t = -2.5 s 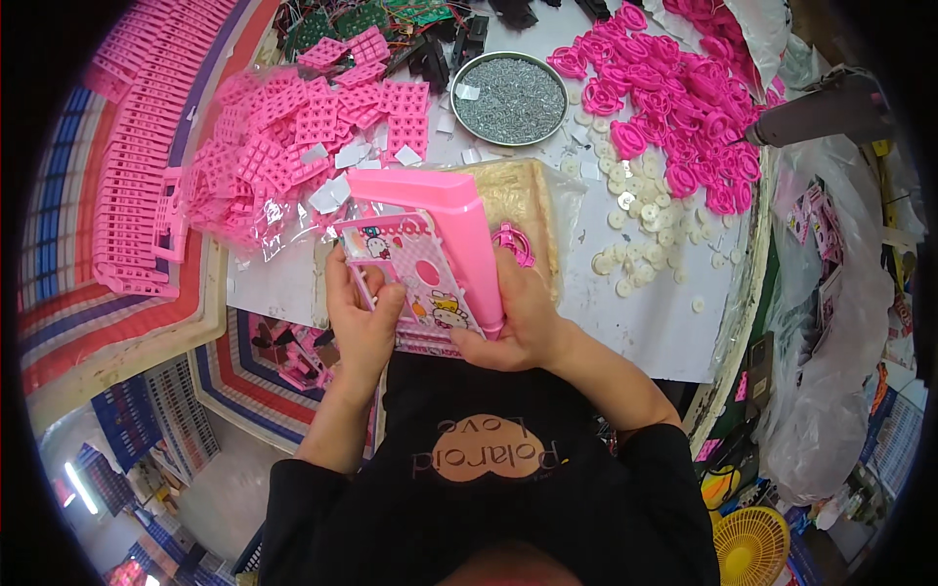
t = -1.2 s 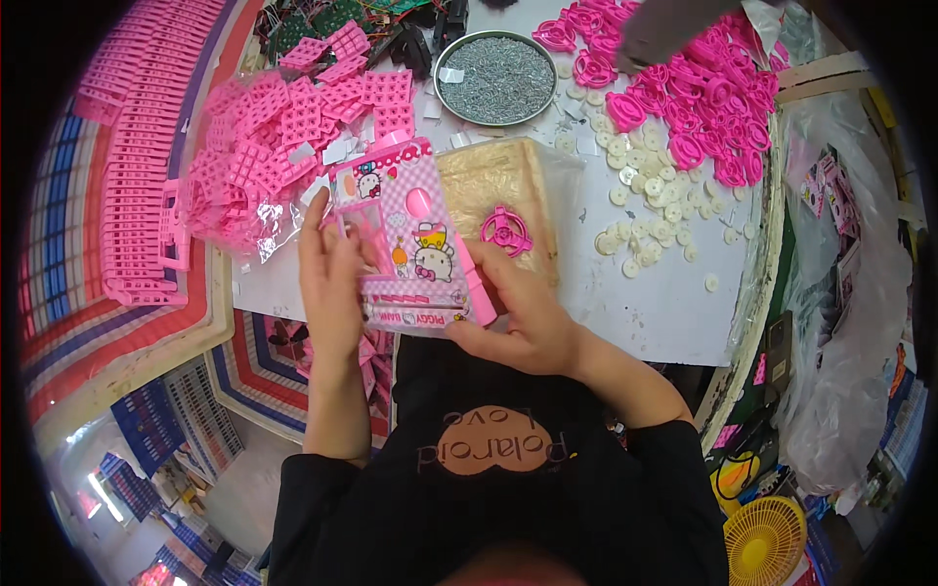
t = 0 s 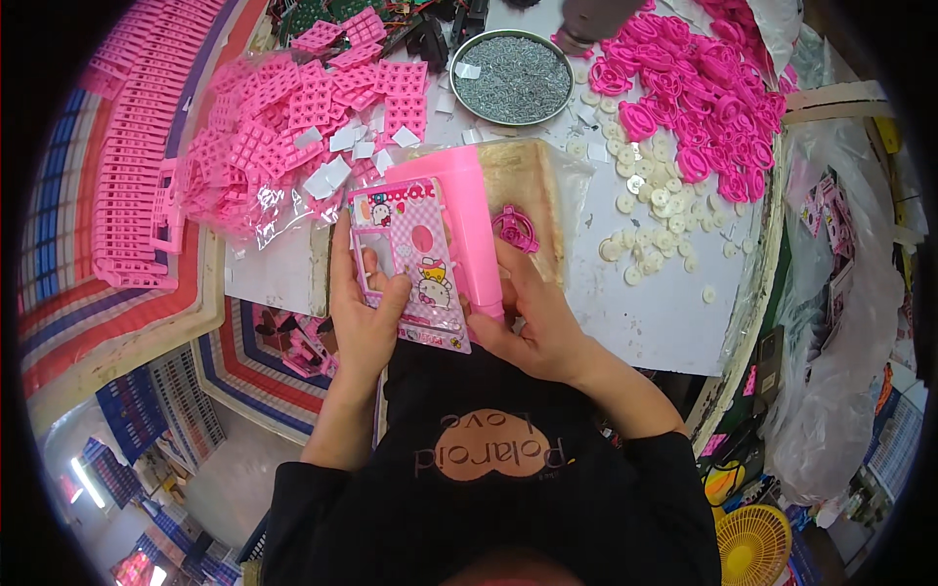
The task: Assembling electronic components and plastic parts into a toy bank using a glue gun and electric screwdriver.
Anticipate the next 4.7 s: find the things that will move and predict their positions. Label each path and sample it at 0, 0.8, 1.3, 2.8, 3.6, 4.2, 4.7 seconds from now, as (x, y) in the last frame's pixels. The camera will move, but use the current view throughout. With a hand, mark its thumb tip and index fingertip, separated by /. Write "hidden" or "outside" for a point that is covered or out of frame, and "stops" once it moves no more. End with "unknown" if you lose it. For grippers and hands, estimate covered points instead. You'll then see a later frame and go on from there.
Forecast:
pink plastic toy bank panel: (448, 234) (454, 246) (431, 242) (498, 208) (489, 227) (490, 223) (489, 218)
Hello Kitty printed faceplate: (409, 264) (429, 267) (411, 266) (489, 229) hidden hidden hidden
left hand: (406, 275)/(346, 210) (421, 281)/(366, 227) (325, 229)/(357, 211) (397, 252)/(423, 243) (412, 238)/(440, 213) (470, 264)/(492, 238) (534, 295)/(534, 288)
right hand: (472, 319)/(477, 234) (468, 346)/(480, 227) (469, 353)/(485, 228) (522, 270)/(534, 214) (550, 260)/(533, 204) (652, 199)/(655, 186) (561, 264)/(556, 247)

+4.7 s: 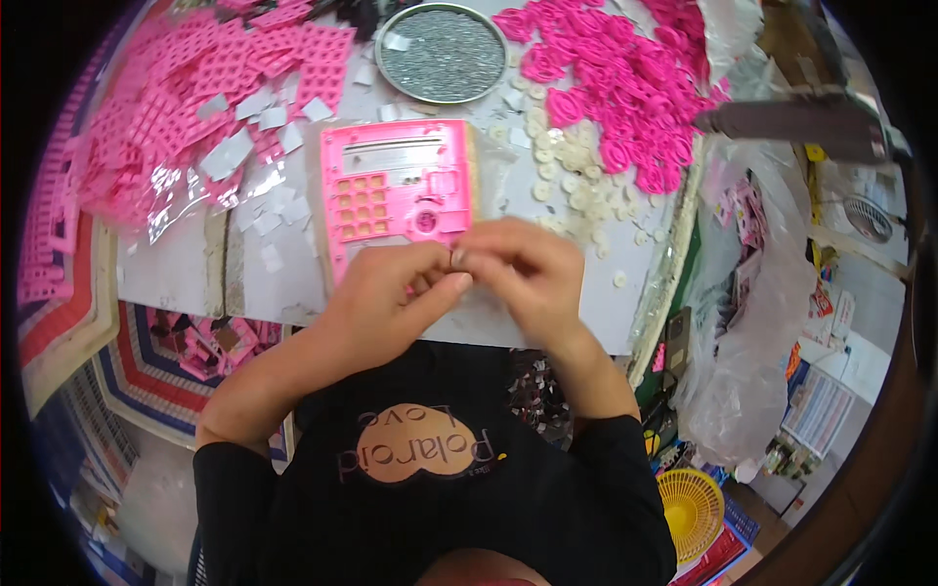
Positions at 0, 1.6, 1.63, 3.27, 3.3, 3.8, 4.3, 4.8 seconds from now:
small white plastic disc: (459, 258) (429, 222) stops
electric screwdriver: (799, 122) (799, 122) (799, 122) (583, 370) (605, 371) (641, 291) (644, 268) (594, 237)
left hand: (451, 286)/(451, 278) (438, 50)/(442, 49) (442, 52)/(445, 51) (406, 365)/(385, 344) (392, 363)/(372, 343) (400, 263)/(410, 233) (406, 272)/(427, 230) (420, 259)/(422, 239)
right hand: (480, 252)/(475, 235) (510, 206)/(529, 183) (585, 195)/(624, 182) (495, 461)/(506, 386) (520, 454)/(536, 378) (563, 322)/(568, 232) (540, 303)/(564, 226) (456, 247)/(483, 201)

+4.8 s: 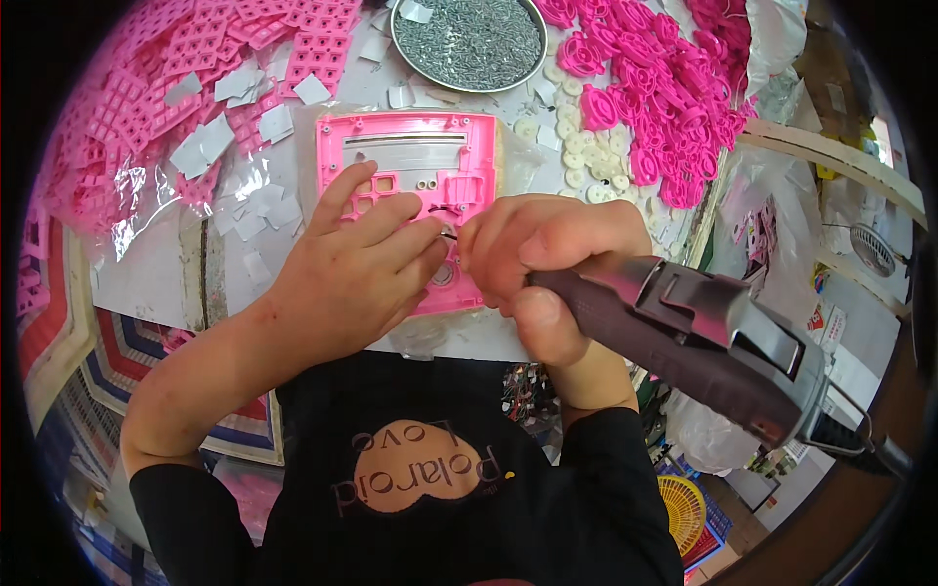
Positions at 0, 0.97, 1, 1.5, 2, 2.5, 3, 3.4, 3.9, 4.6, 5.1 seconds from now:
electric screwdriver: (667, 325) (803, 82) stops
pink keypad button grid: hidden hidden hidden hidden hidden (294, 236) (362, 261) (348, 223) (358, 223) stops
left hand: (428, 273)/(431, 250) (357, 262)/(333, 257) (356, 263)/(332, 257) (268, 75)/(256, 60) (310, 75)/(319, 54) (285, 228)/(281, 207) (292, 311)/(281, 271) (253, 293)/(246, 262) outside unknown
right hand: (495, 308)/(530, 246) (401, 285)/(392, 199) (400, 284)/(392, 198) (436, 256)/(431, 170) (626, 115)/(647, 65) (355, 235)/(333, 165) (390, 255)/(381, 221) (367, 257)/(351, 175) (364, 336)/(346, 214) (356, 333)/(330, 219) (346, 192)/(303, 193)

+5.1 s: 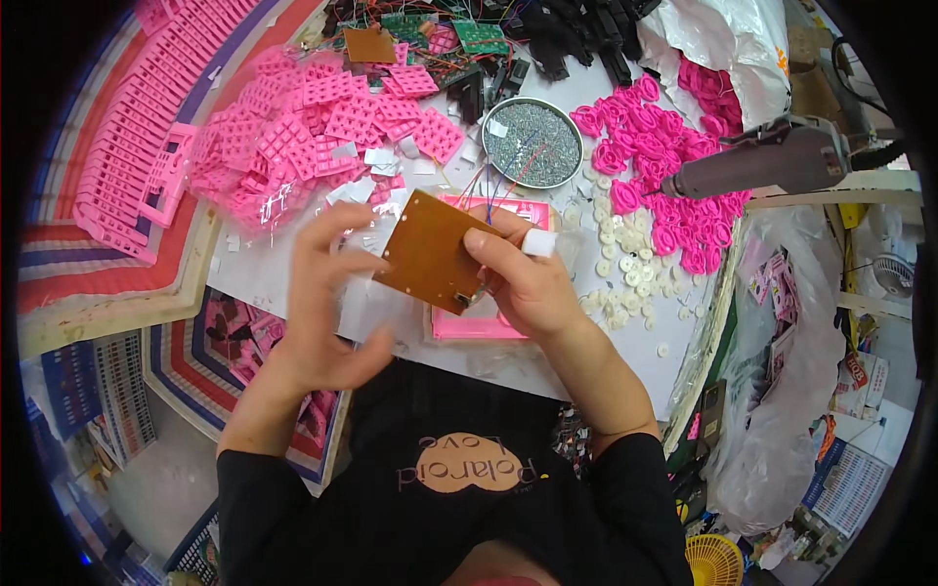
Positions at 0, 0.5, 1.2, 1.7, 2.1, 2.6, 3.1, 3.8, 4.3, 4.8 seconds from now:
brown and green circuit board with wires: (435, 251) (388, 258) (377, 256) (374, 259) (391, 264) (469, 376) (492, 415) (459, 253) (453, 253) (455, 266)
left hand: (387, 298)/(398, 264) (374, 271)/(394, 255) (347, 262)/(381, 214) (342, 267)/(372, 235) (357, 268)/(400, 245) (438, 387)/(449, 375) (444, 426)/(467, 405) (448, 383)/(458, 316) (455, 360)/(460, 296) (467, 242)/(471, 219)
right hand: (466, 228)/(436, 230) (466, 286)/(467, 264) (445, 311)/(459, 256) (467, 275)/(473, 251) (447, 314)/(446, 286) (546, 384)/(564, 331) (504, 451)/(472, 351) (474, 258)/(456, 228) (483, 246)/(493, 182) (470, 319)/(468, 271)

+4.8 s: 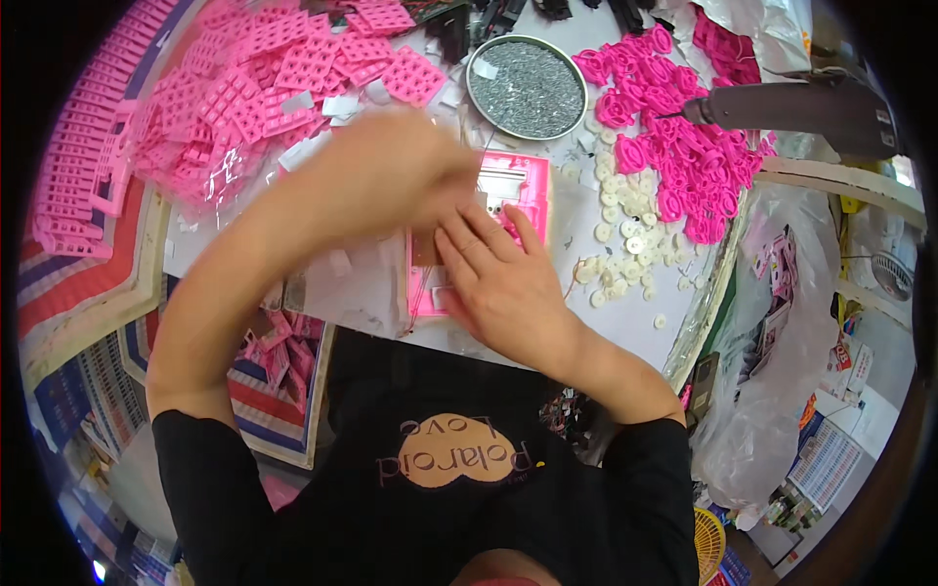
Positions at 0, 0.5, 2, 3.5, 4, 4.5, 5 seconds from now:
electric screwdriver: (799, 113) (799, 113) (649, 231) (629, 289) (683, 295) (670, 277) (600, 208)
brown and green circuit board with wires: (432, 242) (445, 229) (454, 227) (446, 228) stops
left hand: (447, 204)/(451, 176) (523, 76)/(522, 68) (439, 263)/(443, 254) (501, 68)/(490, 72) (437, 212)/(437, 200) (431, 272)/(422, 252) (451, 316)/(446, 306)
right hand: (451, 292)/(447, 236) (467, 303)/(462, 242) (498, 219)/(523, 197) (462, 304)/(486, 273) (509, 323)/(525, 274) (480, 296)/(498, 244) (406, 219)/(436, 198)

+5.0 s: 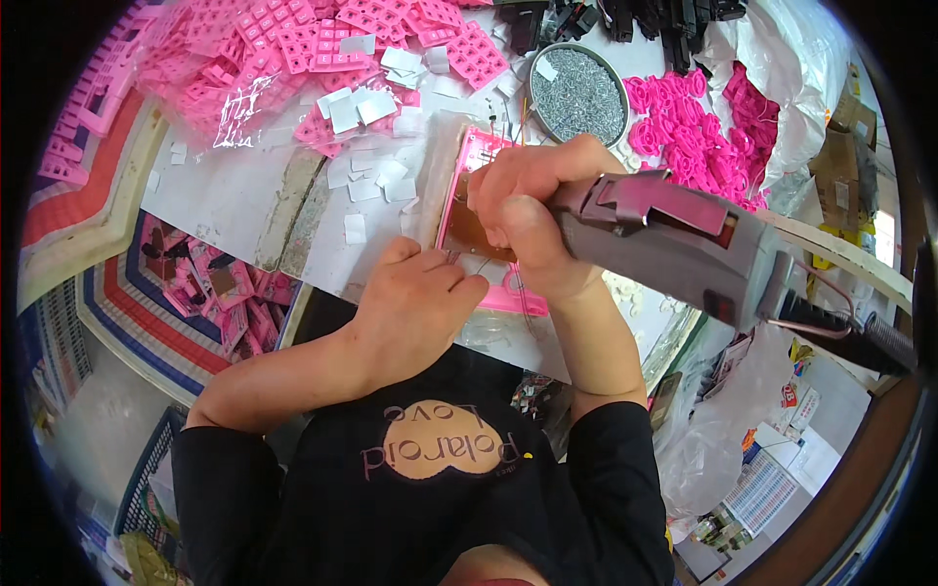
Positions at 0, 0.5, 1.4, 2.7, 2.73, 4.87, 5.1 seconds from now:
electric screwdriver: (645, 234) (710, 274) (703, 325) (773, 178) stops
left hand: (464, 305)/(463, 294) (475, 238)/(460, 213) (460, 252)/(460, 232) (470, 256)/(479, 226) (469, 254)/(477, 226) (461, 262)/(465, 256) (471, 262)/(470, 256)
right hand: (492, 203)/(521, 189) (621, 275)/(636, 222) (608, 332)/(627, 267) (498, 252)/(498, 237) (500, 250)/(499, 240) (496, 257)/(495, 247) (496, 267)/(500, 250)

